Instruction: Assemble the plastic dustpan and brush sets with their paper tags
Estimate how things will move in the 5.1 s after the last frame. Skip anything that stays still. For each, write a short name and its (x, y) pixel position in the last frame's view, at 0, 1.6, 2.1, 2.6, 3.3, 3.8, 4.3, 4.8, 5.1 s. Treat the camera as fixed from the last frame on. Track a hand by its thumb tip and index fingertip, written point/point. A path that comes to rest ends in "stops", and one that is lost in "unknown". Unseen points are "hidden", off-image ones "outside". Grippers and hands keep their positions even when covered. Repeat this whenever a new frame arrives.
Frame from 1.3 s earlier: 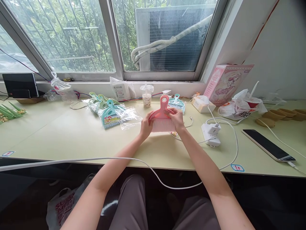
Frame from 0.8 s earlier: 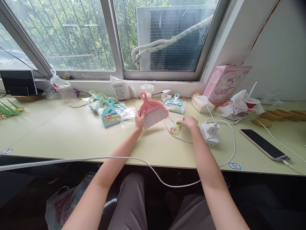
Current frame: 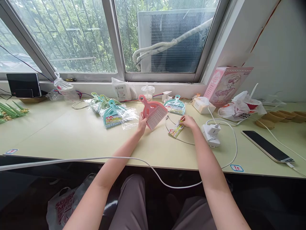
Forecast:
pink dustpan and brush set: (153, 113) (159, 112) (158, 119) (160, 121) (159, 123) (159, 120) (157, 120) (163, 116) (161, 117)
colorful paper tag: (177, 128) (164, 117) (164, 121) (166, 121) (164, 122) (165, 120) (162, 120) (168, 117) (166, 118)
clear plastic bag: (131, 118) (131, 118) (131, 118) (128, 117) (126, 120) (134, 112) (139, 111) (139, 117) (141, 116)
left hand: (148, 114)/(147, 112) (152, 113)/(152, 110) (144, 124)/(146, 121) (142, 121)/(142, 120) (138, 119)/(140, 120) (139, 112)/(141, 113) (146, 113)/(147, 112) (140, 112)/(140, 112) (141, 112)/(141, 113)
right hand: (179, 124)/(181, 120) (163, 116)/(165, 114) (163, 120)/(166, 116) (165, 122)/(166, 118) (164, 123)/(163, 119) (164, 120)/(164, 115) (162, 119)/(163, 116) (167, 116)/(169, 113) (165, 116)/(167, 113)

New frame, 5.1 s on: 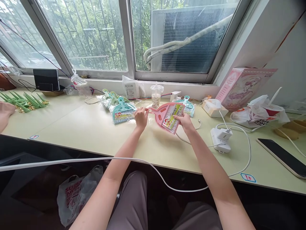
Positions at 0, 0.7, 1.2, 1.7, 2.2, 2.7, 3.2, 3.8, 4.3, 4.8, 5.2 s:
pink dustpan and brush set: (168, 116) (165, 116) (168, 109) (171, 107) (171, 107) (171, 109) (166, 109) (164, 108) (162, 113) (167, 112) (169, 115)
colorful paper tag: (174, 118) (169, 117) (172, 114) (174, 113) (175, 113) (174, 114) (168, 114) (166, 112) (164, 115) (169, 116) (170, 118)
clear plastic bag: (149, 114) (156, 111) (166, 106) (171, 106) (171, 107) (171, 108) (166, 109) (164, 109) (162, 114) (167, 114) (169, 116)
left hand: (149, 110)/(149, 111) (160, 114)/(162, 114) (151, 107)/(134, 101) (169, 119)/(170, 112) (172, 125)/(174, 119) (170, 123)/(169, 119) (165, 122)/(165, 118) (161, 120)/(162, 115) (156, 119)/(157, 117) (164, 124)/(166, 122) (165, 122)/(168, 122)
right hand: (173, 116)/(174, 113) (168, 116)/(171, 113) (172, 114)/(174, 113) (175, 114)/(176, 112) (175, 113)/(178, 111) (173, 115)/(177, 113) (171, 118)/(170, 117) (173, 114)/(170, 117) (177, 116)/(175, 116) (179, 113)/(180, 112) (179, 118)/(179, 115)

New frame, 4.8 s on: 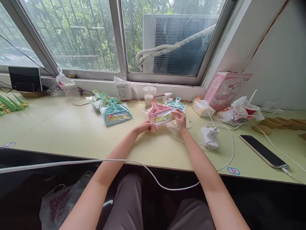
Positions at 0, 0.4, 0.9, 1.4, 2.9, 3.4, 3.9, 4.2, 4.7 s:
pink dustpan and brush set: (160, 114) (162, 116) (156, 110) hidden (114, 115) stops
colorful paper tag: (162, 118) (163, 120) (156, 117) hidden (115, 122) stops
clear plastic bag: (160, 115) (162, 117) (156, 111) hidden (114, 117) stops
teal dustpan: (176, 105) (176, 105) (176, 105) (176, 105) (176, 105) (180, 102) (188, 93) (162, 82) (143, 111)
teal hand brush: (176, 107) (176, 107) (176, 107) (176, 107) (176, 107) (187, 104) (202, 95) (178, 84) (148, 114)
colorful paper tag: (176, 112) (176, 112) (176, 112) (176, 112) (176, 112) (190, 108) (189, 96) (187, 87) (147, 120)
clear plastic bag: (176, 106) (176, 106) (176, 106) (176, 106) (176, 106) (188, 104) (206, 94) (183, 84) (149, 113)
left hand: (157, 126)/(159, 123) (158, 123)/(161, 123) (149, 115)/(148, 114) unknown
right hand: (172, 114)/(172, 113) (172, 118)/(172, 116) (165, 116)/(165, 114) (167, 115)/(164, 116) unknown

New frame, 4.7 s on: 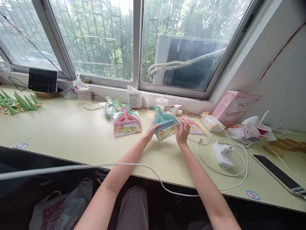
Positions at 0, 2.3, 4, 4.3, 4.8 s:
teal dustpan: (165, 124) (172, 123) (160, 128) (161, 134) (156, 135)
teal hand brush: (165, 125) (174, 122) (184, 130) (183, 137) (182, 142)
colorful paper tag: (167, 132) hidden (190, 140) stops
clear plastic bag: (165, 125) (163, 119) stops
left hand: (160, 123)/(159, 121) (170, 132)/(167, 123) (152, 117)/(153, 121) (153, 122)/(153, 123) (147, 128)/(150, 127)
right hand: (178, 124)/(177, 120) (172, 124)/(173, 118) (186, 124)/(187, 125) (182, 131)/(183, 131) (181, 135)/(184, 134)

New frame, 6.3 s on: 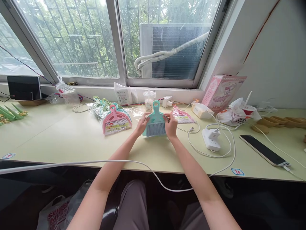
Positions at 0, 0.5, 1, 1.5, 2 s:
teal dustpan: (155, 122) (157, 123) (156, 124) (140, 112) (141, 112)
teal hand brush: (156, 122) (158, 123) (156, 124) (141, 113) (142, 113)
colorful paper tag: hidden hidden hidden (156, 127) (163, 132)
left hand: (150, 117)/(151, 114) (154, 119)/(155, 116) (150, 118)/(152, 116) (137, 113)/(133, 110) (139, 116)/(136, 111)
right hand: (164, 115)/(163, 116) (162, 116)/(162, 115) (166, 113)/(162, 114) (155, 128)/(157, 129) (164, 136)/(162, 123)

